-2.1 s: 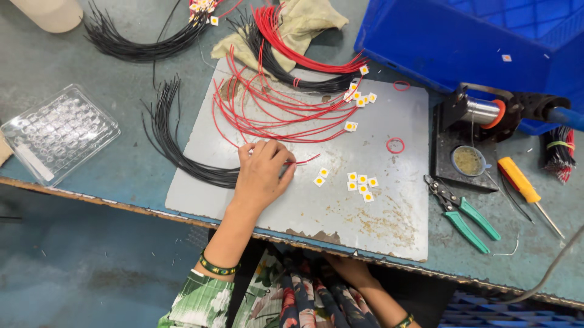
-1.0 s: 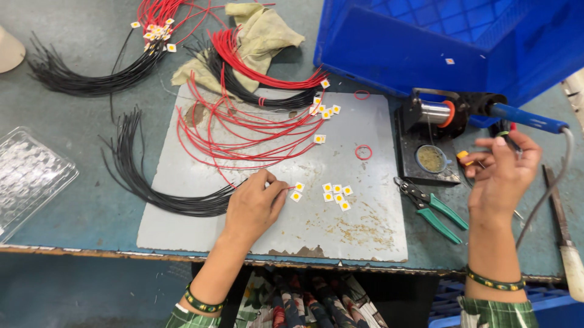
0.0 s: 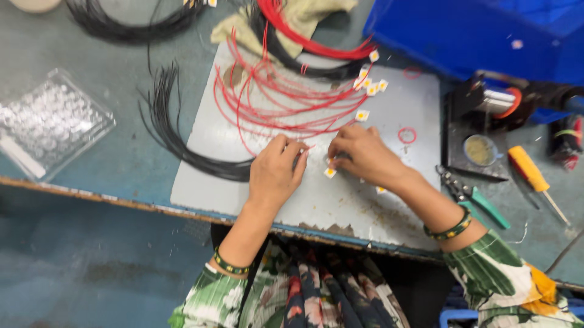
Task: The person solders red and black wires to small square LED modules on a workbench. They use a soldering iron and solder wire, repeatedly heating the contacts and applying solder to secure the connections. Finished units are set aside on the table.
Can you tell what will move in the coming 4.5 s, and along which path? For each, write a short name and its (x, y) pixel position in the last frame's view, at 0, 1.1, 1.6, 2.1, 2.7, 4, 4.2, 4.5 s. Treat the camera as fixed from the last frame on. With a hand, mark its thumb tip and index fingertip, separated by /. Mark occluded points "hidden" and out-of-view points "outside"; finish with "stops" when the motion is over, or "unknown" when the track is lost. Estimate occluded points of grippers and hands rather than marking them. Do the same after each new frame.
square white and yellow LED module: (330, 162) hidden hidden (336, 167) (336, 167) (336, 167) (332, 167) (342, 177)
right hand: (331, 168)/(332, 160) (331, 172)/(337, 162) (330, 171)/(337, 161) (360, 163)/(370, 155) (353, 258)/(359, 259) (339, 180)/(335, 162) (335, 175)/(329, 165) (358, 189)/(355, 176)

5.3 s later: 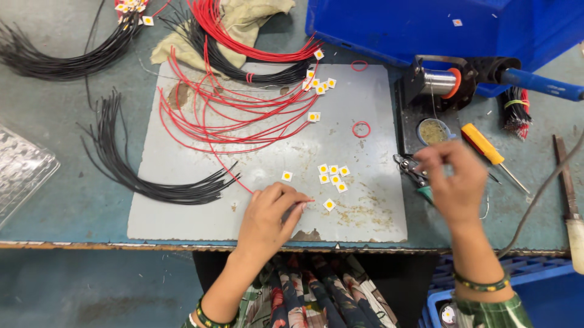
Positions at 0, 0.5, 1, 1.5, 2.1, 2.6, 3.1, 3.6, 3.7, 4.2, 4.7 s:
blue soldering iron: (522, 79) (522, 79) (522, 79) (522, 79) (523, 81) (563, 92) (461, 139) (418, 187) (410, 187) (396, 188) (395, 189)
single red wire: (225, 169) (227, 167) (224, 169) (225, 174) (221, 182) (235, 180) (238, 178) (233, 171) stops
left hand: (302, 207)/(307, 201) (301, 203)/(302, 196) (299, 205)/(301, 196) (297, 205)/(298, 199) (299, 208)/(300, 202) (322, 218)/(321, 211) (317, 202)/(317, 195) (315, 195)/(319, 190) stops
right hand: (417, 155)/(421, 153) (342, 210)/(333, 197) (342, 207)/(330, 195) (361, 185)/(367, 172) (503, 75)/(520, 72) (578, 132)/(548, 144) (463, 151)/(476, 132) (421, 206)/(422, 185) (412, 204)/(415, 185) (396, 203)/(399, 187) (394, 203)/(398, 187)

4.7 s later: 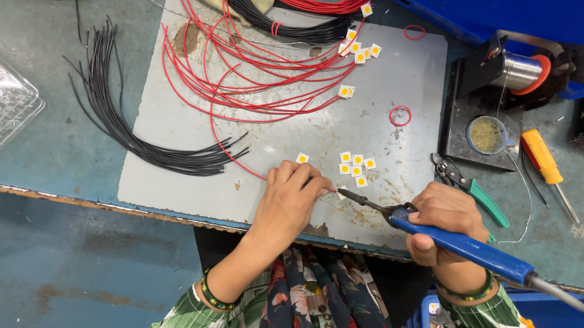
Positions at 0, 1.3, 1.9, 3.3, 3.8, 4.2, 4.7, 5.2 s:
blue soldering iron: (429, 231) (420, 238) (462, 223) (566, 205) (539, 201) (517, 202) (495, 173) (481, 178)
single red wire: (234, 159) (233, 162) (234, 162) (251, 145) stops
square white and yellow LED module: (303, 159) (303, 159) (303, 159) (303, 159) (303, 159) (305, 162) (307, 163) (313, 167)
left hand: (322, 191)/(329, 187) (318, 195)/(331, 185) (317, 194)/(330, 183) (311, 99)/(306, 95) (291, 169)/(289, 163) (299, 168)/(298, 161) (300, 172)/(299, 165) (306, 170)/(306, 163)
right hand: (418, 234)/(426, 211) (420, 241)/(431, 213) (475, 228)/(484, 204) (558, 205)/(553, 176) (538, 208)/(539, 177) (527, 206)/(530, 170) (500, 173)/(505, 139) (479, 182)/(483, 148)

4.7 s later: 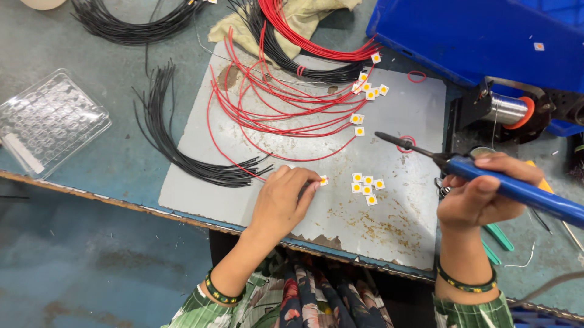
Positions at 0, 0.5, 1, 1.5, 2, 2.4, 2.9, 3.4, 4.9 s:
blue soldering iron: (484, 178) (471, 184) (442, 198) (404, 200) (401, 200) (397, 200) (397, 199) (388, 195) outside
single red wire: (233, 162) (238, 159) (231, 171) (231, 169) (231, 169) (233, 171) (233, 170) (233, 171) (216, 170)
left hand: (317, 186)/(317, 179) (323, 185)/(323, 178) (321, 196)/(318, 190) (320, 195)/(320, 188) (320, 193)/(319, 187) (321, 195)/(319, 189) (322, 194)/(319, 188) (323, 194)/(320, 188) (312, 200)/(313, 192)
right hand: (492, 184)/(497, 159) (475, 191)/(479, 167) (450, 208)/(450, 184) (397, 207)/(403, 186) (391, 206)/(399, 186) (385, 205)/(393, 187) (386, 202)/(396, 183) (374, 194)/(384, 182) outside

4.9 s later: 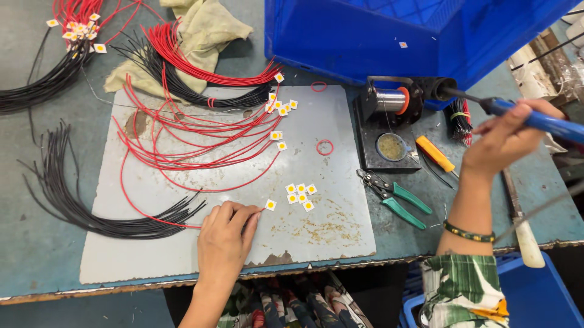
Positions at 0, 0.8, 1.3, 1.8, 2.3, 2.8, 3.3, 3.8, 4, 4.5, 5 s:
blue soldering iron: (516, 111) (461, 91) stops
single red wire: (149, 217) (155, 215) (166, 207) (185, 183) (182, 181) hidden hidden hidden hidden hidden hidden
square white and yellow LED module: (270, 205) (272, 201) (282, 187) (288, 144) (289, 129) (283, 124) stops
bundle of red wires: (201, 74) (201, 74) (201, 74) (201, 74) (201, 74) (201, 74) (201, 74) (201, 74) (201, 74) (214, 70) (219, 69)
left hand: (259, 217)/(257, 209) (263, 214)/(256, 206) (268, 202)/(266, 196) (272, 164)/(271, 154) (247, 163)/(244, 157) (298, 176)/(301, 168) (305, 174)/(303, 164) (251, 112)/(249, 104) (239, 85)/(243, 65) (250, 68)/(250, 64) (246, 89)/(248, 66)
right hand: (521, 107)/(518, 105) (382, 130)/(384, 123) (356, 138)/(360, 131) (367, 136)/(374, 126) (358, 139)/(365, 129) (332, 165)/(330, 159) (330, 158)/(329, 147) (331, 158)/(330, 149) (331, 157)/(330, 149) (333, 155)/(334, 148) (334, 151)/(334, 145)

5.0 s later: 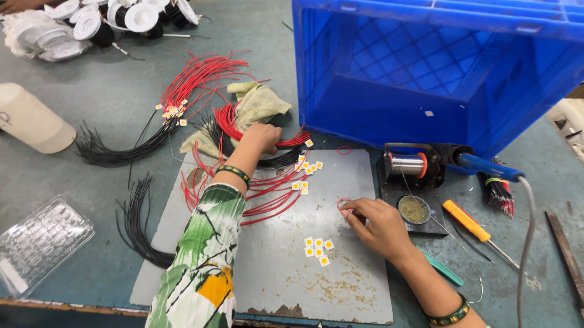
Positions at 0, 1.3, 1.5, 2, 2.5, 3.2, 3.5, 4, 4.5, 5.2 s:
bundle of red wires: (254, 139) (252, 136) (251, 134) (242, 114) (81, 149) outside outside outside outside outside
left hand: (277, 154)/(280, 135) (272, 141)/(274, 133) (274, 136)/(272, 127) (260, 109)/(258, 105) (1, 128)/(20, 132) outside outside outside outside outside
right hand: (345, 214)/(346, 209) (345, 215)/(346, 208) (345, 215)/(346, 208) (345, 213)/(345, 206) (347, 213)/(348, 205) outside outside outside outside outside

